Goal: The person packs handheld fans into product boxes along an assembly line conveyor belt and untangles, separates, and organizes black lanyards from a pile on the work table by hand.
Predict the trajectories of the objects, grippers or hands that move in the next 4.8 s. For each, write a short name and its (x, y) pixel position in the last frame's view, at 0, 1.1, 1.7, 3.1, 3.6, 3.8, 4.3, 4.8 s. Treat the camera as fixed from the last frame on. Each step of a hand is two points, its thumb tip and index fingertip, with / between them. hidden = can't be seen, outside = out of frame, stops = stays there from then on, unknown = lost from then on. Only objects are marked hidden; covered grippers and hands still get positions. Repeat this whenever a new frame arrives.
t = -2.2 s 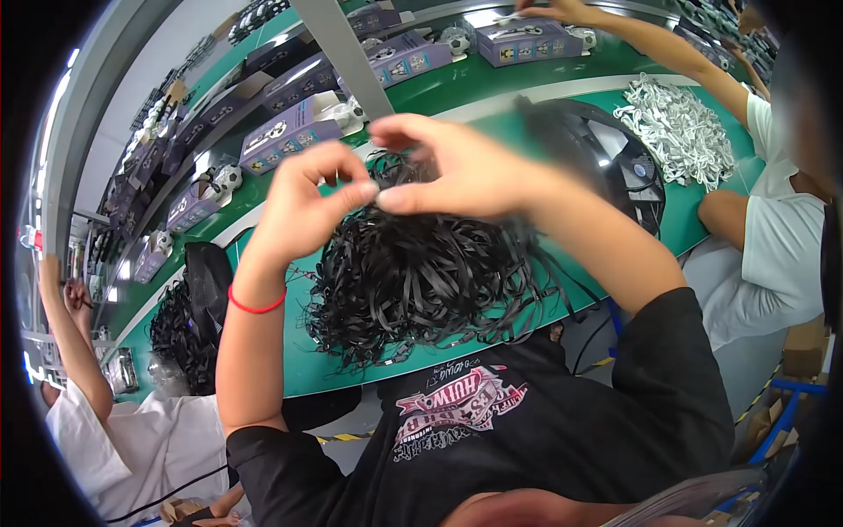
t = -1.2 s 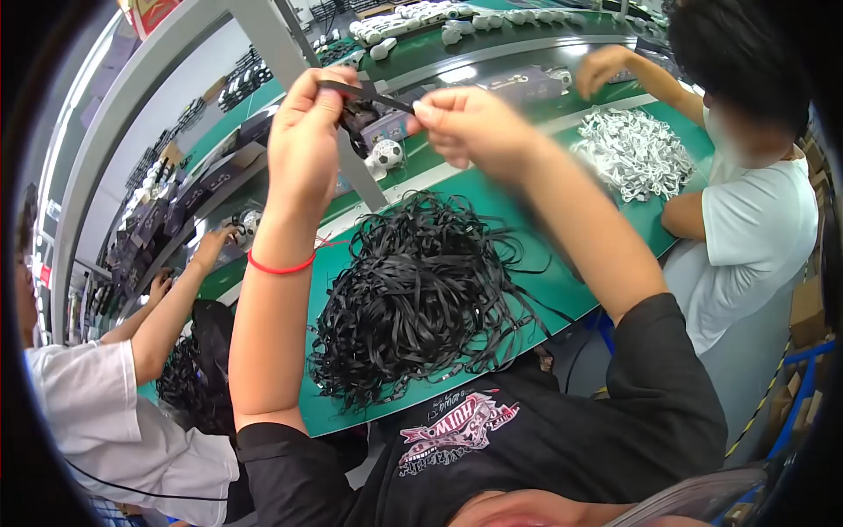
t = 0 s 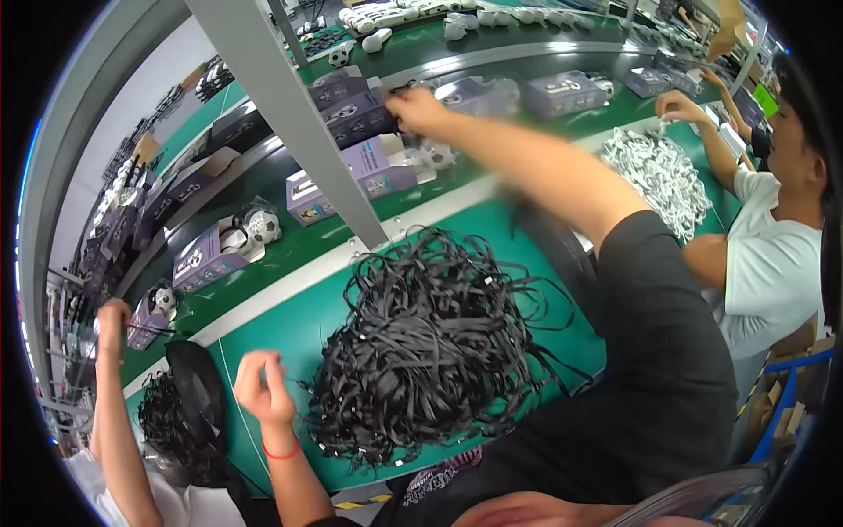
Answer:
black lanyard: (399, 108) (389, 142) (389, 145) (390, 140) hidden hidden hidden hidden
black lanyard: hidden hidden hidden hidden hidden (186, 370) (141, 389) (75, 390)
left hand: (270, 359)/(275, 360) (206, 382)/(213, 377) (194, 385)/(200, 379) (170, 392)/(174, 388) (161, 394)/(160, 390) (184, 377)/(182, 364) (110, 371)/(116, 360) unknown
right hand: (381, 106)/(389, 115) (394, 149)/(393, 139) (398, 143)/(396, 137) (397, 150)/(398, 146) (245, 202)/(255, 180) (138, 375)/(144, 363) (115, 372)/(122, 342) (89, 380)/(107, 388)

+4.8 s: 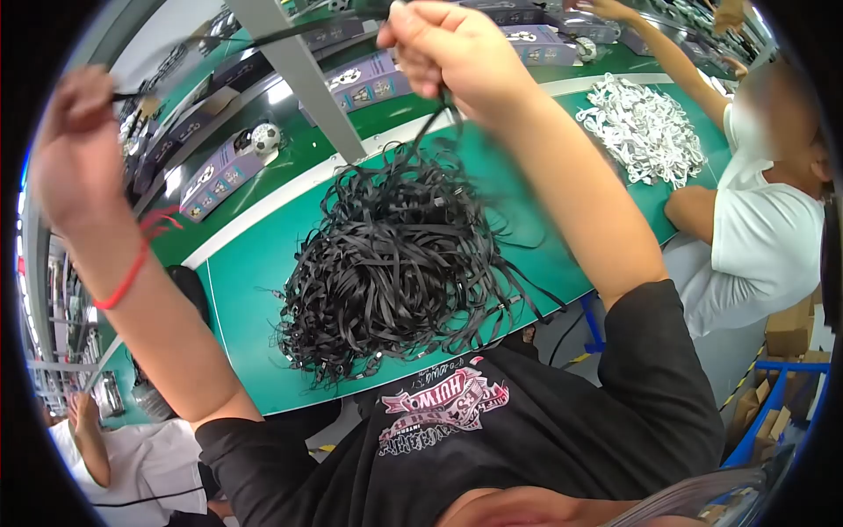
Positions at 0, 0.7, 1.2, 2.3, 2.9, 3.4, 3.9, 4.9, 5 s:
black lanyard: (283, 34) (449, 22) (296, 141) (276, 369) (283, 415) (276, 356) hidden hidden hidden
black lanyard: hidden hidden hidden hidden hidden (366, 188) (300, 41) (331, 68) (346, 90)
right hand: (388, 11)/(392, 46) outside (278, 27)/(304, 53) (314, 413)/(301, 406) (369, 239)/(388, 230) (340, 120)/(359, 139) unknown

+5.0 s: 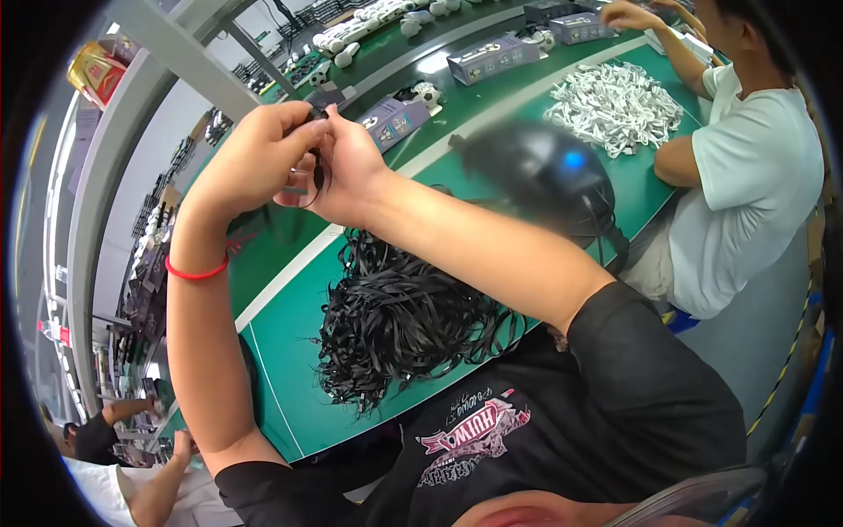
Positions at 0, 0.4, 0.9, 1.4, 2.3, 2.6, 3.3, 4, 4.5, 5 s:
black lanyard: (317, 161) (355, 132) (393, 119) (418, 128) (426, 128) (415, 155) (393, 215) hidden hidden hidden
left hand: (323, 127)/(312, 149) (353, 196)/(356, 171) (389, 149)/(384, 150) (418, 166)/(428, 145) (425, 152)/(420, 151) (417, 190)/(413, 191) (405, 229)/(403, 230) (273, 283)/(283, 307) unknown
right hand: (313, 108)/(292, 134) (358, 89)/(353, 107) (388, 63)/(399, 84) (411, 99)/(421, 111) (408, 119)/(416, 124) (405, 131)/(415, 152) (390, 182)/(381, 208) (434, 159)/(449, 197) unknown

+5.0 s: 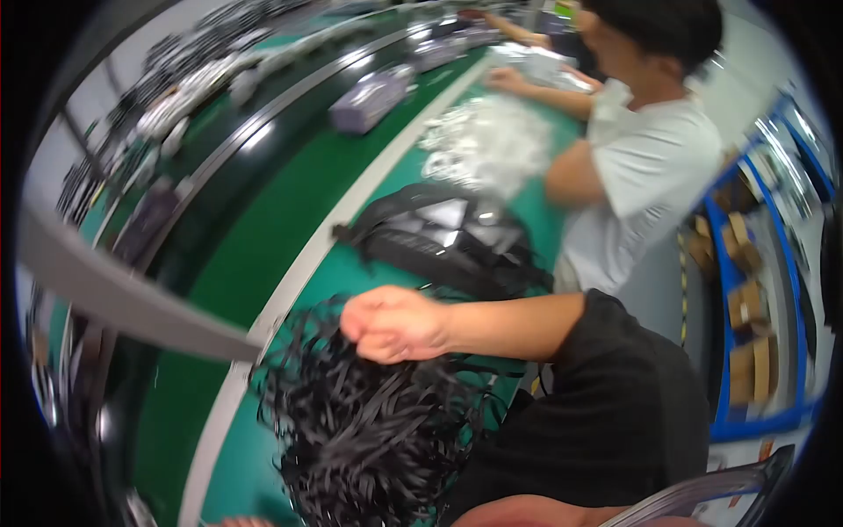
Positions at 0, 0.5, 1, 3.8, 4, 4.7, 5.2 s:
left hand: (215, 513)/(229, 517) outside (226, 523)/(243, 518) unknown
right hand: (353, 321)/(362, 338) (360, 307)/(400, 345) (357, 306)/(392, 338) unknown

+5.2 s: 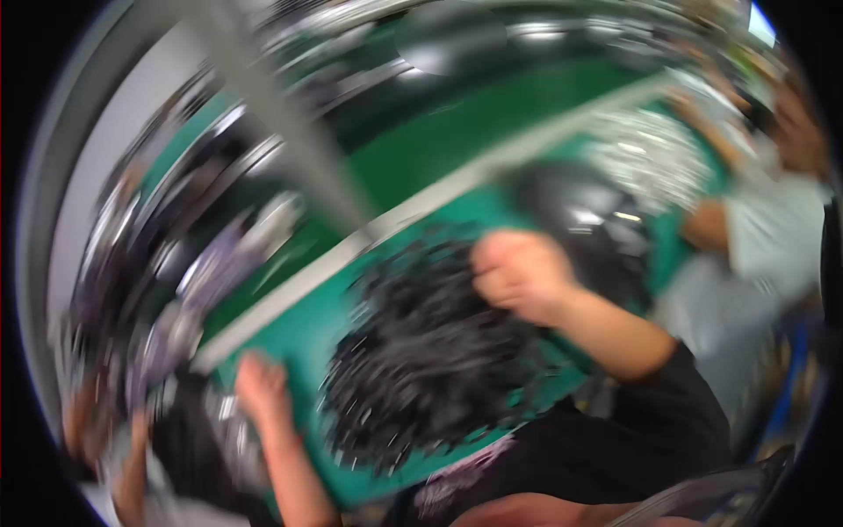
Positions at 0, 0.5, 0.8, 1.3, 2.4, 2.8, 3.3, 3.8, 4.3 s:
black lanyard: hidden hidden hidden (180, 308) (202, 285) (210, 276) (221, 264) (247, 260) hidden
left hand: (242, 361)/(249, 374) (255, 359)/(269, 368) (152, 308)/(161, 324) (174, 299)/(177, 298) (194, 287)/(200, 276) (217, 297)/(222, 287) (209, 260)/(211, 255) (230, 261)/(238, 258) (238, 277)/(242, 267)
right hand: (492, 248)/(495, 267) (490, 248)/(487, 278) (468, 269)/(469, 301) (478, 248)/(479, 284) (475, 264)/(479, 297) (477, 271)/(481, 304) (467, 271)/(473, 301) (468, 262)/(472, 295) (473, 266)/(476, 299)

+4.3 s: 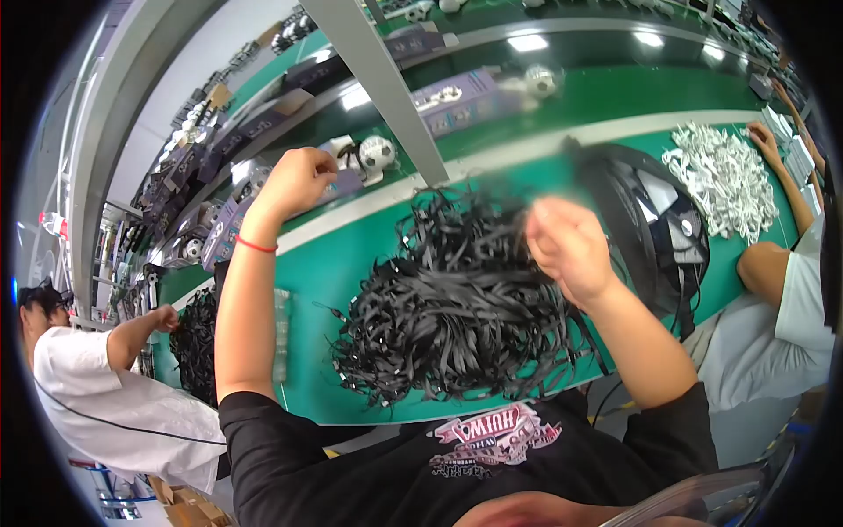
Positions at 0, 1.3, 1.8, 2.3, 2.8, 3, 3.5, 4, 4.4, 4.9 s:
black lanyard: hidden (211, 241) (263, 202) (215, 173) (211, 196) (248, 200) (354, 217) (296, 171) (269, 151) (249, 134)
left hand: (324, 177)/(330, 169) (46, 238)/(48, 241) (198, 140)/(225, 128) (166, 116)/(181, 115) (163, 160)/(173, 158) (207, 177)/(221, 179) (332, 196)/(354, 197) (424, 198)/(457, 188) (288, 122)/(294, 172) (234, 116)/(243, 120)
right hand: (541, 205)/(536, 236) (381, 238)/(399, 257) (189, 158)/(230, 158) (234, 224)/(245, 244) (238, 213)/(243, 233) (272, 214)/(289, 217) (379, 253)/(384, 245) (434, 248)/(432, 239) (374, 316)/(347, 276) (593, 273)/(590, 253)

